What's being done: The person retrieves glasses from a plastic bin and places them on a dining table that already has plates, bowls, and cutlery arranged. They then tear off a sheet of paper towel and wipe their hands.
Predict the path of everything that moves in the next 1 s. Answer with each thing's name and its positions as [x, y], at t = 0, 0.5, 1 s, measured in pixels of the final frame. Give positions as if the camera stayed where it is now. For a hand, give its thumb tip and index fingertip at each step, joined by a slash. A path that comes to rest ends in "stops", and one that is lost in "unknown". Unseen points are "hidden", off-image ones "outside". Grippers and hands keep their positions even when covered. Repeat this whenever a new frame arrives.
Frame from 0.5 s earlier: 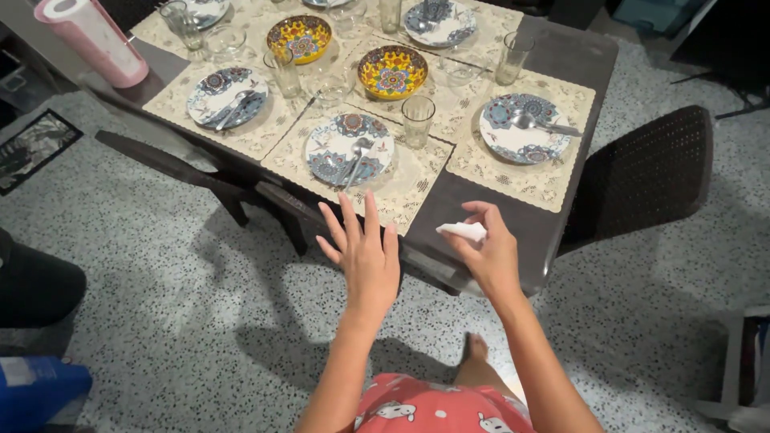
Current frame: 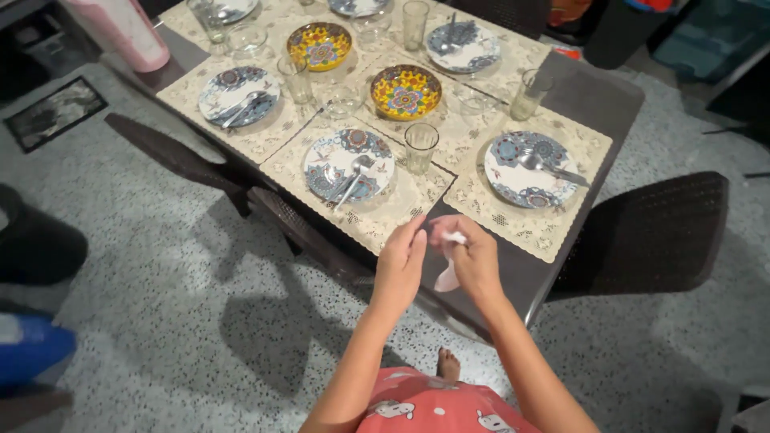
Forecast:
white paper towel sheet: [451, 260] [474, 241] [464, 238]
left hand: [422, 233]/[422, 217] [430, 233]/[411, 198] [432, 230]/[411, 194]
right hand: [457, 244]/[439, 229] [458, 219]/[451, 204] [460, 233]/[439, 198]

